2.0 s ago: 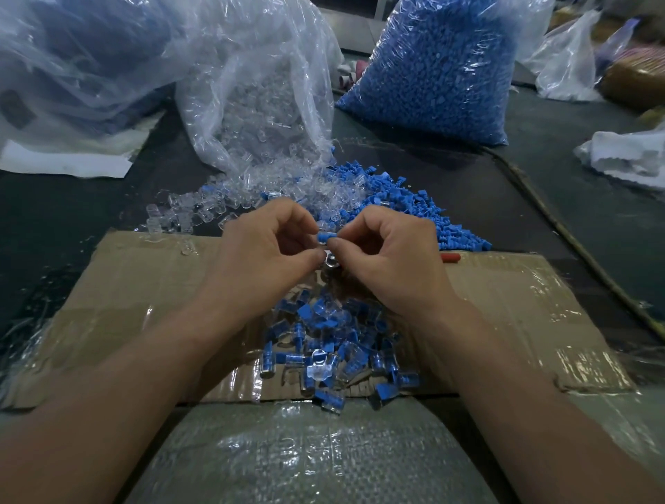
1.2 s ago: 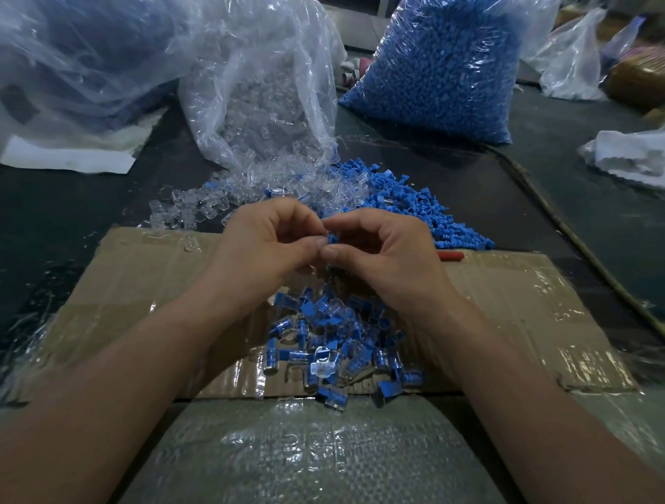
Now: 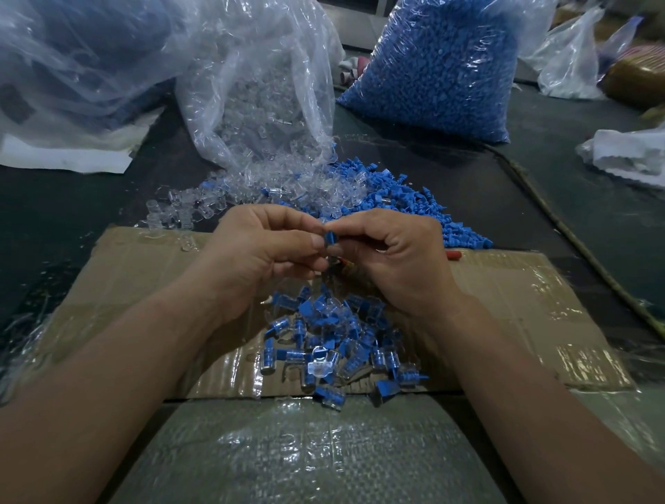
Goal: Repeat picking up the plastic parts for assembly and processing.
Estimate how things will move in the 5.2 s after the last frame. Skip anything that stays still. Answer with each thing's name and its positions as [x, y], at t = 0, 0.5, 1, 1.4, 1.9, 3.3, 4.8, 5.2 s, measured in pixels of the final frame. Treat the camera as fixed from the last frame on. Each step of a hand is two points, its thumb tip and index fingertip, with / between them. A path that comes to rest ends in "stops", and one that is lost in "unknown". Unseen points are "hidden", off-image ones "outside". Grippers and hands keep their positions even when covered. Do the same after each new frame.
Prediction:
pliers with taped handles: [339, 266] [339, 266] [339, 266] [362, 266] [361, 248] [348, 230] [350, 265] [354, 270]
blue and clear plastic part: [329, 239] [327, 245] [310, 220] [307, 216] [307, 213] [294, 203] hidden hidden
left hand: [322, 255]/[330, 243] [321, 251]/[321, 246] [309, 230]/[305, 225] [304, 224]/[300, 216] [303, 225]/[301, 217] [303, 209]/[297, 203] [275, 213]/[296, 194] [294, 230]/[302, 191]
right hand: [332, 242]/[325, 218] [325, 250]/[319, 223] [362, 245]/[363, 223] [376, 307]/[367, 238] [384, 262]/[374, 245] [344, 254]/[342, 227] [351, 286]/[352, 236] [359, 258]/[357, 240]

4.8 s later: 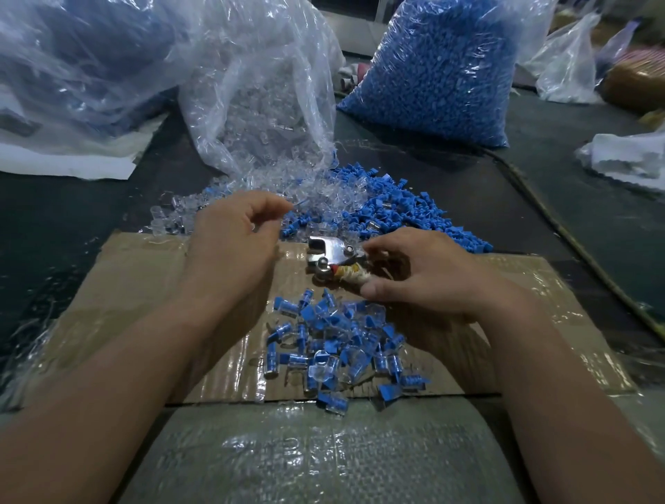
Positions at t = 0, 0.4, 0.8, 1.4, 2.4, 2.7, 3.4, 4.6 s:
left hand: [278, 218]/[299, 199] [297, 235]/[304, 196] [297, 238]/[306, 227] [294, 243]/[302, 238] [322, 230]/[323, 222] [334, 238]/[339, 224] [337, 242]/[336, 231] [324, 234]/[321, 223]
right hand: [354, 290]/[353, 240] [361, 262]/[359, 244] [363, 261]/[360, 245] [361, 262]/[358, 244] [357, 245]/[352, 211] [329, 252]/[325, 210] [332, 233]/[333, 226] [338, 235]/[347, 227]

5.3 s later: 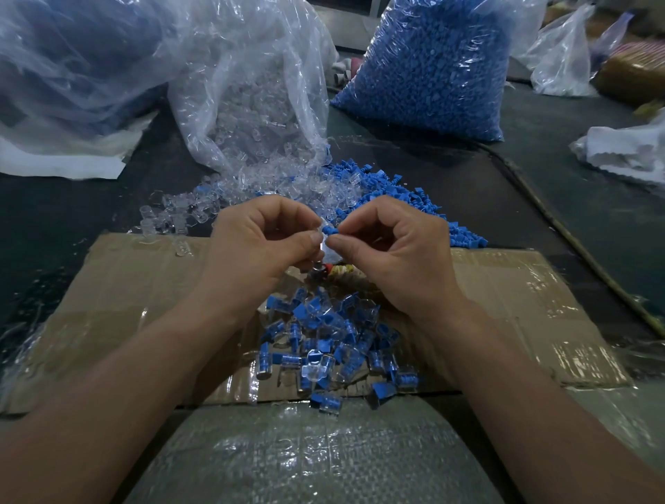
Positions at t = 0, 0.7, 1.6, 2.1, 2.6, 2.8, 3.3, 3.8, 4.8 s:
pliers with taped handles: [345, 272] [345, 272] [345, 272] [345, 272] [345, 272] [345, 272] [353, 273] [356, 255] [341, 222]
blue and clear plastic part: [328, 231] [333, 233] [329, 240] [332, 237] [328, 243] [317, 225] [312, 220] [307, 216] [284, 198]
left hand: [325, 238]/[325, 227] [332, 249]/[333, 236] [327, 249]/[324, 243] [322, 246]/[327, 240] [326, 251]/[327, 243] [314, 235]/[312, 228] [308, 230]/[306, 223] [302, 225]/[300, 218] [287, 206]/[283, 199]
right hand: [323, 238]/[334, 229] [326, 239]/[337, 235] [318, 252]/[318, 206] [329, 244]/[328, 202] [321, 251]/[320, 217] [357, 228]/[358, 199] [384, 323]/[366, 240] [384, 268]/[375, 257] [345, 249]/[352, 223]

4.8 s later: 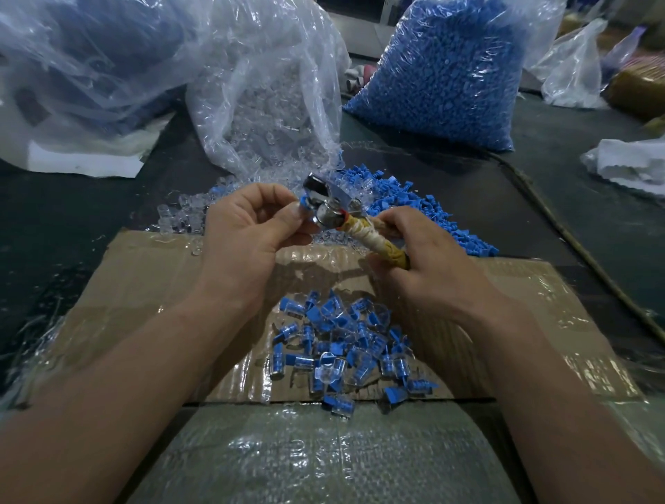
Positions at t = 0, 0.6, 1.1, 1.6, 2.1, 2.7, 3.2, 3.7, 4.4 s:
pliers with taped handles: [359, 228] [358, 231] [356, 232] [356, 234] [364, 258] [367, 272] [374, 274] stops
blue and clear plastic part: [304, 203] [301, 201] [302, 204] [301, 204] [325, 206] hidden hidden hidden hidden
left hand: [307, 211]/[303, 204] [305, 206]/[303, 203] [306, 209]/[304, 206] [303, 208]/[302, 206] [314, 213]/[323, 210] [350, 254]/[354, 251] [273, 223]/[279, 207] [289, 230]/[296, 199] [297, 234]/[307, 204]
right hand: [360, 253]/[367, 228] [357, 261]/[359, 241] [363, 263]/[363, 243] [365, 261]/[362, 244] [366, 285]/[372, 253] [371, 280]/[369, 249] [382, 238]/[391, 239] [434, 204]/[435, 216] [420, 229]/[419, 234]

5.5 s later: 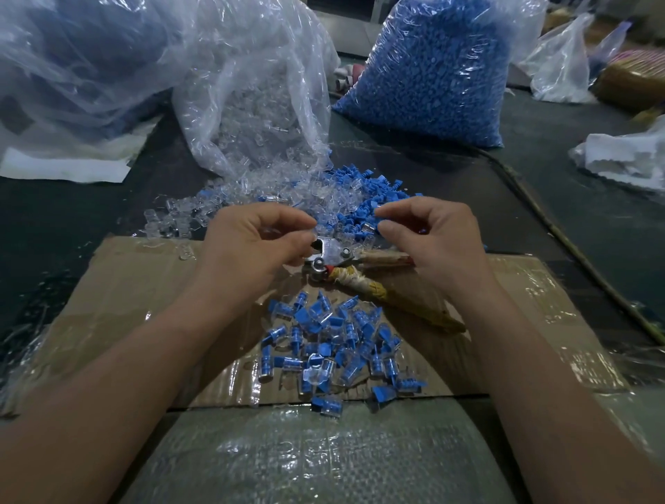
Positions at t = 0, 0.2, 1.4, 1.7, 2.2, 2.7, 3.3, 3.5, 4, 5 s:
pliers with taped handles: [359, 273] [359, 273] [359, 273] [359, 273] [359, 273] [359, 273] [357, 272] [356, 261] [381, 214] [346, 235]
small blue plastic insert: [374, 218] [344, 229] [326, 245] [329, 243] [328, 253] [306, 227] [304, 226] [302, 224] [301, 217] [297, 212]
small clear plastic housing: [316, 231] [318, 230] [322, 248] [325, 245] [325, 255] [303, 230] [301, 229] [299, 227] [298, 220] [294, 215]
left hand: [310, 237]/[316, 227] [311, 235]/[319, 222] [323, 254]/[320, 245] [324, 261]/[322, 243] [326, 266]/[324, 253] [302, 240]/[298, 232] [301, 238]/[295, 229] [301, 236]/[295, 226] [298, 226]/[294, 219] [293, 219]/[295, 214]
right hand: [372, 225]/[371, 213] [341, 237]/[344, 227] [317, 260]/[315, 220] [327, 245]/[323, 210] [327, 256]/[320, 232] [377, 255]/[379, 241] [379, 293]/[365, 247] [376, 275]/[366, 248] [374, 231]/[392, 225] [340, 256]/[355, 244]

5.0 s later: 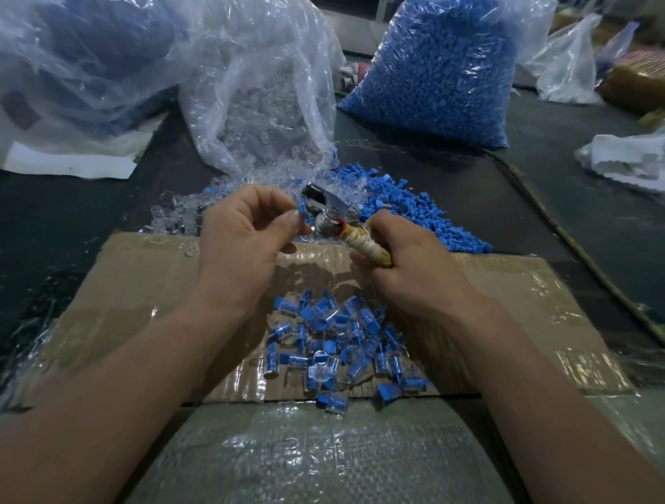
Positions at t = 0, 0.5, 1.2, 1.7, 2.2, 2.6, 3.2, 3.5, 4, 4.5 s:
pliers with taped handles: [352, 233] [351, 234] [368, 264] [359, 269] [364, 273] stops
small blue plastic insert: [303, 210] [301, 210] [357, 282] hidden hidden hidden hidden hidden hidden hidden
small clear plastic housing: [300, 213] [298, 214] [353, 282] hidden hidden hidden hidden hidden hidden hidden
left hand: [299, 217]/[301, 211] [296, 215]/[300, 211] [354, 278]/[355, 273] [278, 217]/[291, 207] [240, 227]/[244, 215] [236, 219]/[249, 216] [288, 208]/[296, 200] [317, 230]/[324, 221] [316, 242]/[320, 227] [325, 238]/[334, 221]
right hand: [345, 254]/[360, 243] [346, 253]/[361, 245] [357, 292]/[360, 244] [358, 301]/[359, 241] [370, 254]/[369, 244] [416, 214]/[413, 218] [410, 231]/[412, 239] [411, 227]/[409, 232] [413, 206]/[409, 204] [347, 222]/[351, 213]

